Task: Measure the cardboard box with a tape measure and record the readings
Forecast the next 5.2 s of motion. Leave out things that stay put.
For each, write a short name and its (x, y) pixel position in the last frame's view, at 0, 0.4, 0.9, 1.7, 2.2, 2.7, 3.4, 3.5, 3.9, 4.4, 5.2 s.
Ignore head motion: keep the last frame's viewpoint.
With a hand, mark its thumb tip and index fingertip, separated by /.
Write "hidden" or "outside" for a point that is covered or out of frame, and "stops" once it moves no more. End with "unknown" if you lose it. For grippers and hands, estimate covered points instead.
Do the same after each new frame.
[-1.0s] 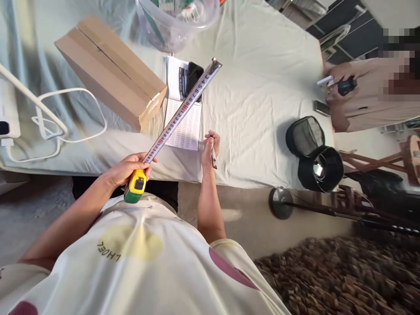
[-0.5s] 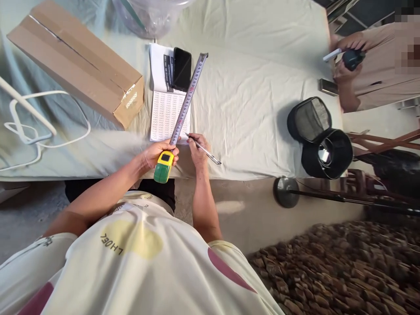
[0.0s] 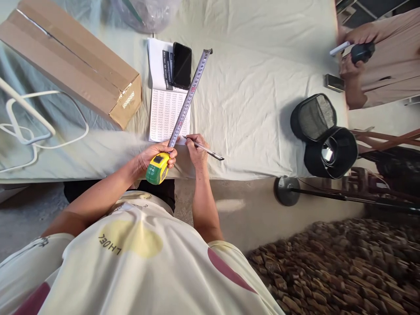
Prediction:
yellow and green tape measure: (157, 167) (158, 167) (157, 168) (157, 168) (157, 168) (157, 168) (157, 168) (157, 168) (156, 170) (132, 198) (69, 224)
brown cardboard box: (77, 60) (77, 60) (77, 60) (77, 60) (77, 60) (77, 60) (77, 60) (77, 60) (77, 60) (77, 60) (66, 83)
pen: (204, 149) (203, 148) (205, 149) (205, 149) (206, 149) (205, 149) (206, 150) (208, 149) (217, 151) (212, 153) (136, 123)
left hand: (174, 151)/(180, 143) (173, 152)/(177, 145) (174, 152)/(176, 145) (177, 150)/(177, 146) (177, 151)/(177, 146) (177, 151)/(177, 146) (175, 153)/(179, 146) (175, 151)/(179, 146) (174, 155)/(183, 150) (151, 180)/(157, 180) (86, 191)/(88, 192)
right hand: (189, 139)/(186, 140) (189, 139)/(185, 140) (189, 138)/(186, 140) (190, 138)/(187, 140) (191, 139)/(189, 140) (191, 139)/(189, 141) (192, 139)/(189, 141) (192, 139)/(190, 141) (207, 138)/(202, 138) (210, 134)/(206, 137) (114, 126)/(135, 112)

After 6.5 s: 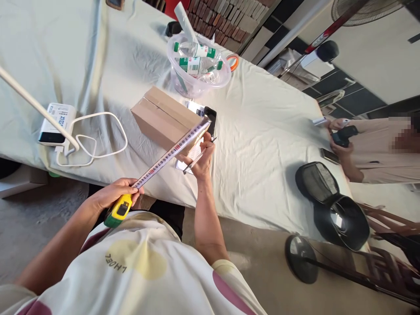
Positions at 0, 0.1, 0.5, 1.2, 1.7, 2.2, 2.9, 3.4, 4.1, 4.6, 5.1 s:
yellow and green tape measure: (119, 210) (118, 204) (99, 184) (91, 162) (111, 187) (129, 204) (126, 200) (165, 196) (182, 188) stops
brown cardboard box: (168, 123) (174, 132) (186, 155) (188, 167) (187, 145) (183, 121) (159, 113) stops
pen: (199, 156) (207, 163) (234, 175) (237, 193) (228, 173) (219, 157) (183, 149) (229, 186) stops
left hand: (142, 194)/(141, 193) (142, 191)/(141, 191) (128, 176)/(130, 178) (118, 157)/(119, 162) (139, 176)/(141, 178) (148, 187)/(149, 185) (146, 184)/(142, 186) (182, 182)/(188, 177) (199, 179)/(204, 176) stops
right hand: (180, 156)/(199, 146) (193, 156)/(206, 142) (217, 167)/(223, 161) (219, 185)/(224, 168) (219, 161)/(222, 161) (213, 140)/(214, 148) (174, 144)/(186, 140) (225, 171)/(222, 167) (211, 173)/(210, 175) stops

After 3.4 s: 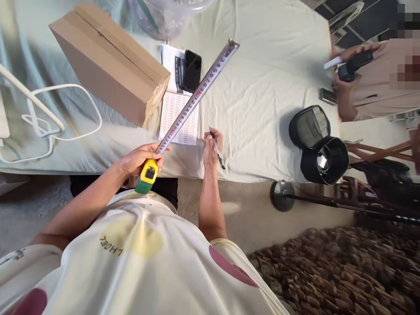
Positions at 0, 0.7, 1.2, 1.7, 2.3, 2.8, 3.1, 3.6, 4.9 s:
yellow and green tape measure: (147, 176) (167, 163) (166, 164) (166, 164) (166, 164) (165, 164) (165, 164) (165, 164) (163, 169)
pen: (217, 151) (216, 149) (214, 148) (215, 149) (215, 149) (217, 149) (216, 149) (217, 149) (232, 154)
left hand: (163, 157)/(170, 150) (184, 149)/(189, 144) (183, 149)/(190, 145) (183, 150)/(190, 145) (183, 150)/(190, 145) (183, 150)/(189, 145) (183, 150)/(188, 145) (183, 150)/(190, 145) (181, 155)/(183, 155)
right hand: (211, 134)/(209, 130) (198, 140)/(197, 142) (197, 140)/(196, 142) (198, 140)/(196, 143) (199, 140)/(197, 143) (200, 140)/(198, 144) (200, 140)/(198, 144) (202, 140)/(199, 144) (229, 139)/(223, 140)

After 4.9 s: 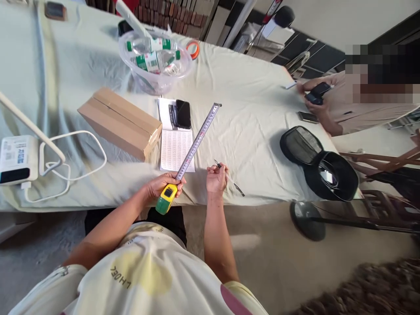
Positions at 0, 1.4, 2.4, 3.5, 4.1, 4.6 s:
yellow and green tape measure: (166, 198) (146, 210) (88, 248) (82, 235) (44, 216) (67, 223)
brown cardboard box: (122, 123) (122, 123) (124, 131) hidden (149, 161) (158, 164)
pen: (230, 179) (209, 174) (160, 156) hidden (199, 165) (203, 174)
left hand: (182, 183)/(184, 183) (164, 193)/(168, 193) (111, 210)/(115, 210) (113, 208)/(118, 211) (81, 193)/(91, 191) unknown
right hand: (224, 165)/(220, 166) (199, 158)/(203, 161) (145, 160)/(159, 147) unknown

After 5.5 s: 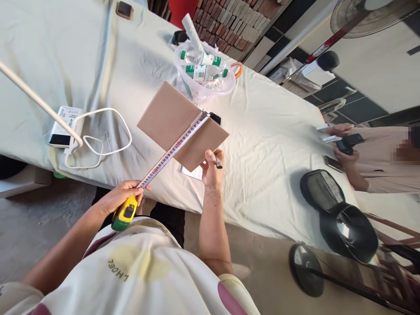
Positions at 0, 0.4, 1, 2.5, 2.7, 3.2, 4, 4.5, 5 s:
yellow and green tape measure: (125, 213) (121, 208) (154, 208) (187, 195) stops
brown cardboard box: (182, 126) (170, 117) (158, 118) stops
pen: (217, 162) (205, 156) (232, 190) (230, 193) stops
left hand: (145, 193)/(148, 192) (140, 190)/(142, 190) (174, 193)/(177, 190) (206, 185)/(214, 181) stops
right hand: (208, 150)/(211, 154) (196, 144)/(200, 146) (231, 177)/(226, 170) (216, 181)/(212, 180) stops

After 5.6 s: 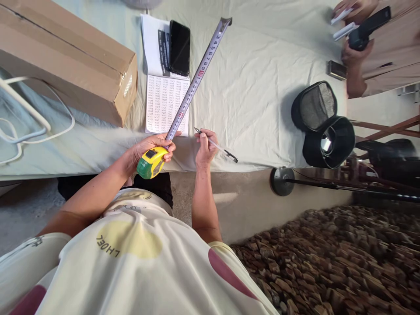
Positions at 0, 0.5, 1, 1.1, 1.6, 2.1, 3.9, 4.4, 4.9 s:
yellow and green tape measure: (152, 162) (122, 189) (78, 214) (73, 217) (59, 226) (68, 219) (16, 179) (73, 205) (85, 206)
brown cardboard box: (70, 58) (70, 58) (70, 58) (77, 74) (80, 74) (101, 77) hidden (147, 101) (112, 53)
pen: (217, 145) (218, 151) (145, 122) (137, 119) (139, 114) (156, 113) hidden (213, 143) (174, 115)
left hand: (172, 144)/(181, 138) (147, 171)/(149, 172) (103, 187)/(106, 187) (97, 187)/(100, 187) (83, 191)/(87, 191) (93, 189)/(95, 189) (57, 158)/(69, 159) (97, 174)/(102, 178) (101, 177)/(106, 176)
right hand: (203, 133)/(198, 132) (210, 131)/(205, 129) (120, 133)/(144, 111) (113, 131)/(137, 108) (118, 122)/(135, 105) (141, 118)/(150, 106) unknown

